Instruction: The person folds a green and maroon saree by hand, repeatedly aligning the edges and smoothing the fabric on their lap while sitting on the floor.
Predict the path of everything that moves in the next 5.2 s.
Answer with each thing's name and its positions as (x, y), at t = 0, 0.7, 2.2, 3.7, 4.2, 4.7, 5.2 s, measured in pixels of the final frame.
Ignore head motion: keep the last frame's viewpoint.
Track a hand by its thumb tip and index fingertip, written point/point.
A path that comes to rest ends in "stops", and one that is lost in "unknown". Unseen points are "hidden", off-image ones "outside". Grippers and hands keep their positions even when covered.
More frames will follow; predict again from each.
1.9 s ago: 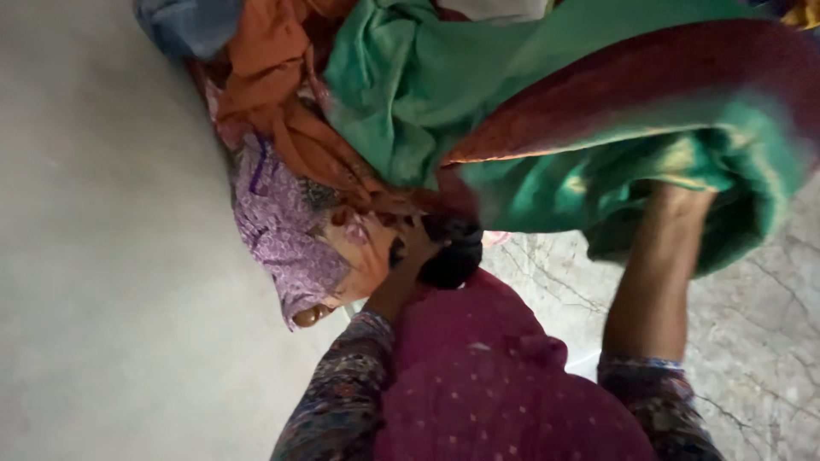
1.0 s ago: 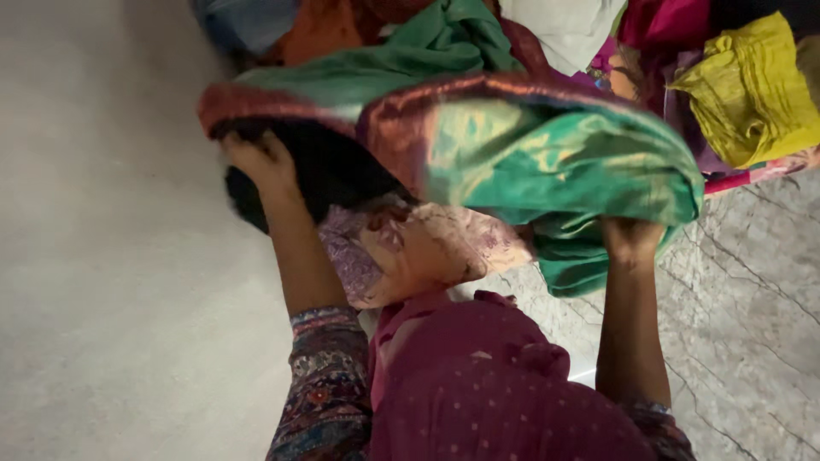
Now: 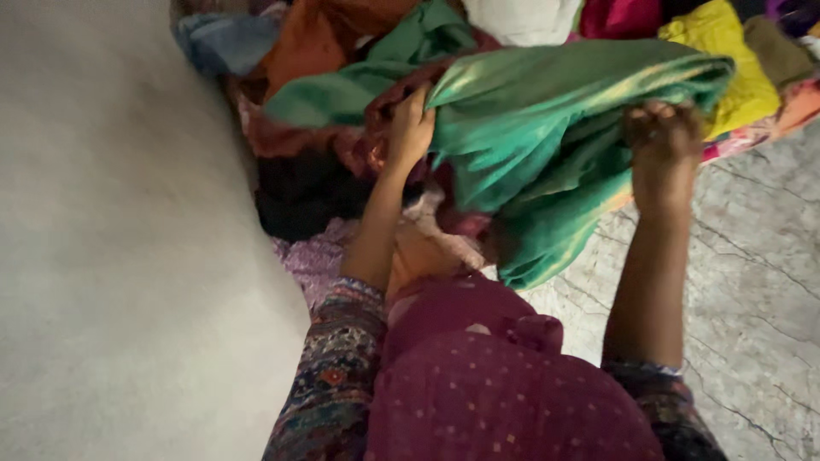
green and maroon saree: (512, 134) (464, 127) (565, 181) (719, 243) (739, 261) (758, 260) (748, 284)
left hand: (436, 105)/(431, 83) (446, 157)/(460, 137) (462, 45)/(466, 23) outside outside outside outside
right hand: (658, 119)/(677, 104) (616, 190)/(622, 177) (761, 229)/(735, 230) outside outside outside outside

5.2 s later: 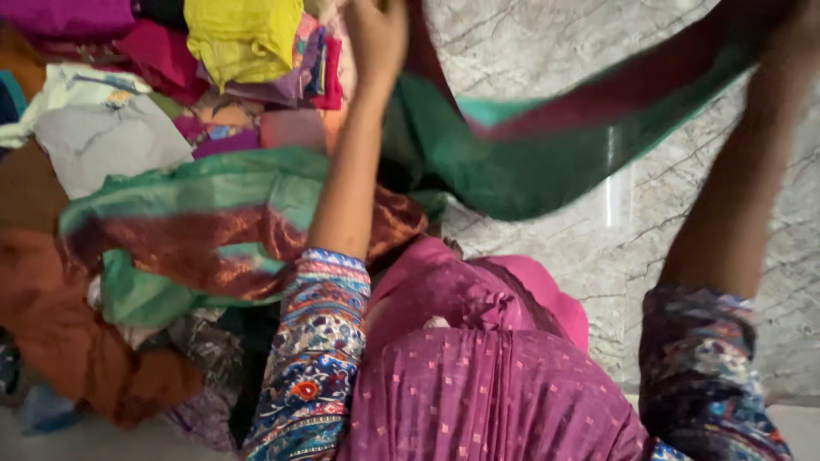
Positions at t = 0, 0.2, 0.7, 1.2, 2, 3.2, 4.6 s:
green and maroon saree: (423, 160) (346, 219) (487, 194) (504, 147) (514, 135) (490, 130) (505, 112)
left hand: (418, 13)/(419, 7) (510, 74)/(518, 57) (487, 113)/(486, 91) (432, 37)/(428, 28) (477, 68)/(479, 48) (434, 45)/(424, 30) (462, 25)/(462, 17)
right hand: (760, 1)/outside (577, 101)/(577, 70) (716, 16)/outside outside outside outside (504, 14)/outside

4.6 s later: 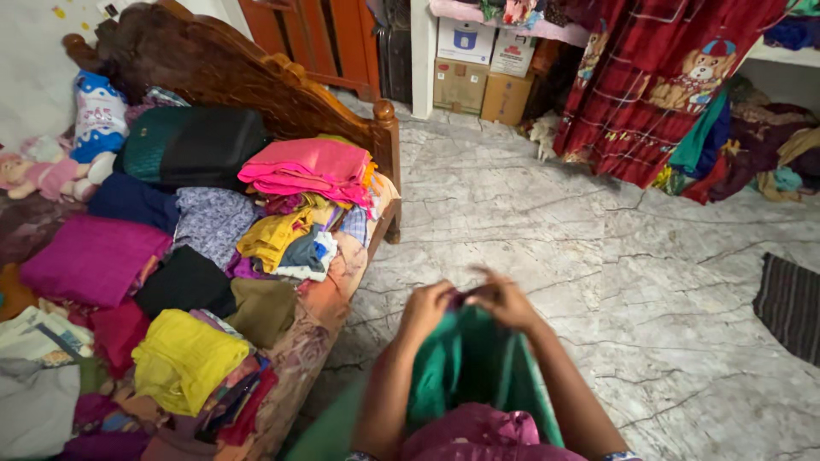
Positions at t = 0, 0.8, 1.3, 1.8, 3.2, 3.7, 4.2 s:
green and maroon saree: (468, 365) (442, 365) (429, 389) (382, 414) (338, 430) (437, 380) (444, 357)
left hand: (445, 292)/(446, 287) (381, 304)/(373, 297) (429, 324)/(422, 311) (341, 323)/(335, 318) (450, 298)/(450, 282) (438, 293)/(431, 280) (342, 313)/(345, 298)
right hand: (474, 295)/(478, 274) (541, 288)/(540, 283) (484, 310)/(483, 300) (486, 307)/(483, 303) (482, 282)/(480, 282) (477, 276)/(469, 273) (551, 256)/(542, 260)

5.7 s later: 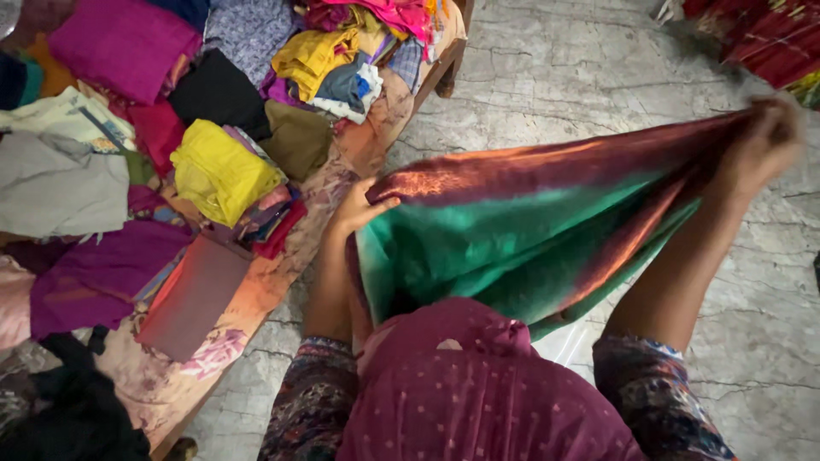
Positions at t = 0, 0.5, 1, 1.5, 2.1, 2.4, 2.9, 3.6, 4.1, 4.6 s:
green and maroon saree: (512, 230) (472, 255) (474, 249) (461, 249) (465, 245) (488, 230) (468, 229) (476, 221) (434, 247) (456, 248)
left hand: (396, 200)/(393, 187) (475, 180)/(477, 181) (435, 186)/(437, 178) (384, 186)/(379, 175) (473, 205)/(459, 200) (460, 190)/(458, 192) (463, 175)/(460, 177) (423, 178)/(424, 180) (438, 186)/(436, 186) (456, 199)/(454, 193)
right hand: (764, 113)/(748, 110) (519, 192)/(512, 174) (521, 179)/(514, 178) (547, 168)/(543, 166) (513, 172)/(514, 170) (536, 153)/(540, 149) (484, 175)/(487, 181) (577, 137)/(568, 153) (464, 183)/(466, 184) (490, 176)/(490, 185)

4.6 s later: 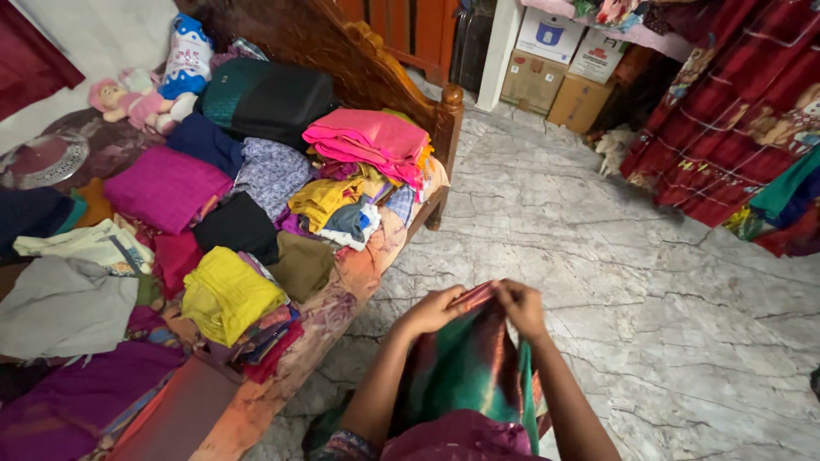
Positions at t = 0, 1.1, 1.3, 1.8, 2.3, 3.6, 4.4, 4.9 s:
green and maroon saree: (468, 359) (491, 341) (480, 338) (464, 358) (468, 344) (488, 380) (485, 386) (471, 350)
left hand: (467, 308)/(464, 302) (433, 299)/(423, 297) (410, 290)/(406, 287) (462, 298)/(459, 288) (381, 286)/(385, 272) (460, 315)/(474, 308) (490, 317)/(493, 320) (457, 256)/(457, 261)
right hand: (498, 285)/(498, 294) (568, 263)/(564, 282) (559, 266)/(554, 277) (484, 294)/(489, 297) (576, 266)/(571, 281) (572, 289)/(549, 283) (536, 311)/(513, 316) (457, 350)/(466, 327)

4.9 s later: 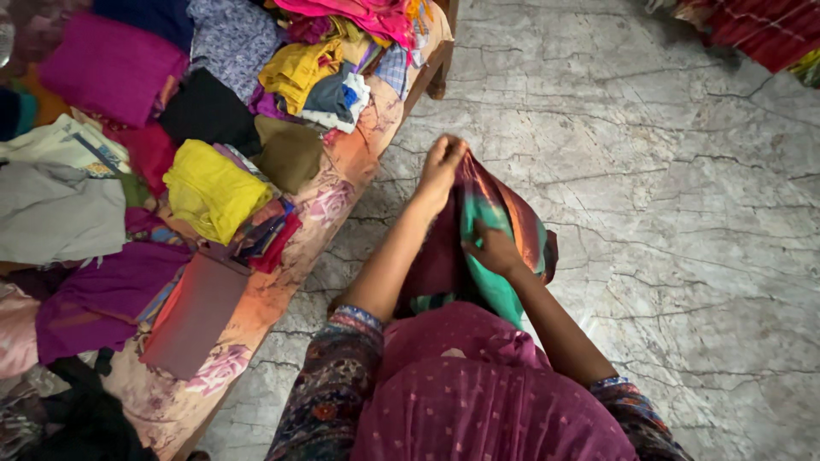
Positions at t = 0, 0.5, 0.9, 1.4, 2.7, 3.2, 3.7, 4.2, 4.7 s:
green and maroon saree: (477, 243) (455, 216) (443, 247) (455, 256) (463, 264) (464, 268) stops
left hand: (463, 145)/(463, 151) (449, 96)/(449, 98) (435, 151)/(437, 154) (439, 183)/(444, 173) (453, 205)/(462, 204) (458, 201)/(461, 210) (459, 194)/(466, 208) (463, 200)/(476, 203) (461, 200)/(474, 203)
right hand: (463, 244)/(473, 221) (397, 240)/(384, 226) (450, 183)/(451, 157) (453, 180)/(453, 184) (468, 184)/(464, 190) (475, 187)/(477, 178) (467, 208)/(475, 182) stops

